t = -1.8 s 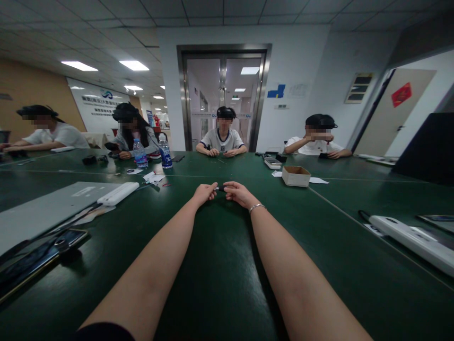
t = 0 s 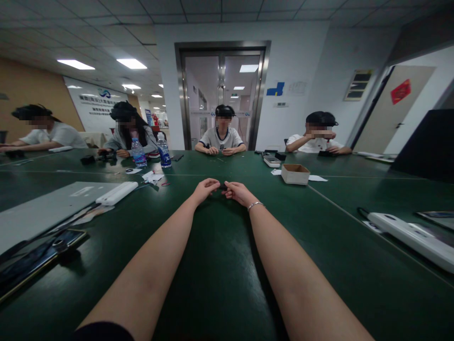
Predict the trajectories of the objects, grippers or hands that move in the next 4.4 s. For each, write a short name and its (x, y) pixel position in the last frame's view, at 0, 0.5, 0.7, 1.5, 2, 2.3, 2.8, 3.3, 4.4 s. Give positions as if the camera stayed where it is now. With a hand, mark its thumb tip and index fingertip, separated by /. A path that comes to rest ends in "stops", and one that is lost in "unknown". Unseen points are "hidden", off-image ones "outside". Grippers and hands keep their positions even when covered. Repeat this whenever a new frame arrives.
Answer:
left hand: (220, 185)/(219, 184) (218, 184)/(220, 186) (219, 185)/(220, 185) (218, 184)/(218, 184) (215, 185)/(217, 188) (217, 184)/(218, 187) (218, 185)/(216, 191) (217, 185)/(213, 196) (218, 184)/(218, 193)
right hand: (224, 182)/(226, 187) (223, 184)/(224, 187) (223, 184)/(225, 186) (224, 184)/(225, 186) (222, 193)/(222, 185) (223, 188)/(224, 186) (223, 190)/(224, 186) (222, 193)/(223, 187) (224, 186)/(225, 186)

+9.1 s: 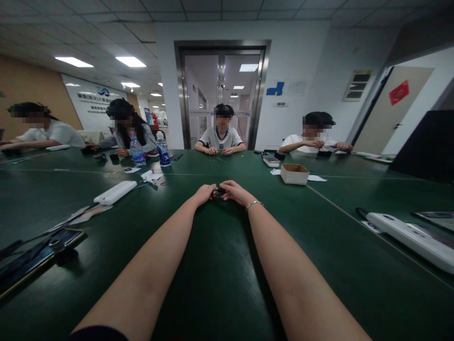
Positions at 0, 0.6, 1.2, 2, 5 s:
small black camera mount with screw: (64, 246) (64, 246) (64, 246) (64, 246) (213, 187)

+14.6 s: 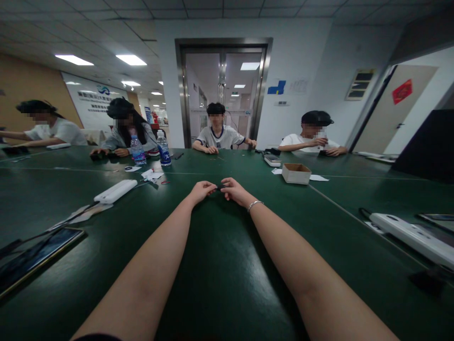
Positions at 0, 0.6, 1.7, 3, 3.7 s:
right hand: (220, 186)/(222, 183) (221, 187)/(221, 186) (222, 191)/(219, 186) (222, 191)/(217, 185) (218, 199)/(216, 188)

